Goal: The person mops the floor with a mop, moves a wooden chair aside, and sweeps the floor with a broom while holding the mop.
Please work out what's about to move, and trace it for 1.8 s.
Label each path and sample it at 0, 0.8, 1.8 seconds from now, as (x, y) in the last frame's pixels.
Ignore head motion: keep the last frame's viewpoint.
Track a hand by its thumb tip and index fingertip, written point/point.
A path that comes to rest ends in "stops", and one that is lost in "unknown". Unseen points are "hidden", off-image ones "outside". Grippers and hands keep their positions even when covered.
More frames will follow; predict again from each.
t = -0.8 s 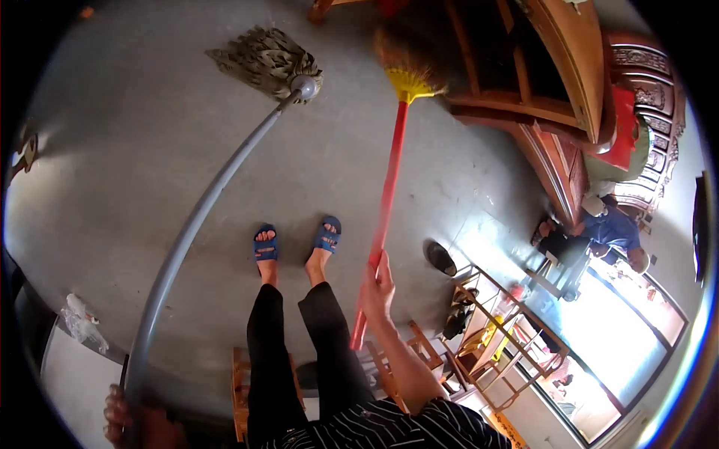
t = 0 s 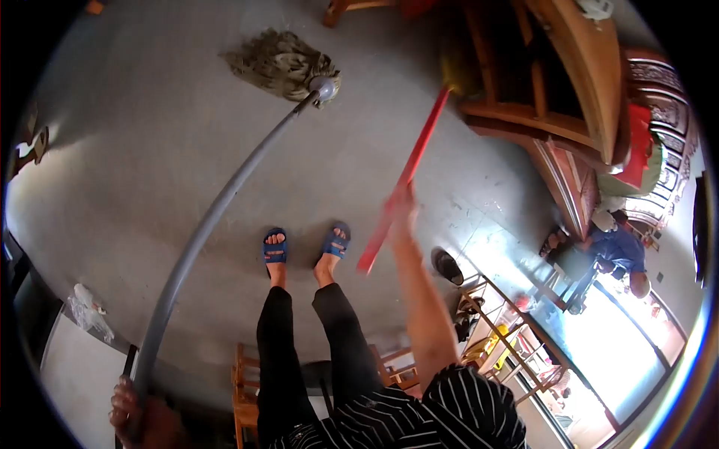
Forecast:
string mop with gray handle: (249, 165) (283, 402) outside
broom with red handle and yellow head: (424, 144) (493, 358) (471, 420)
right hand: (404, 184)/(402, 180) (450, 443)/(451, 430) outside/(451, 439)

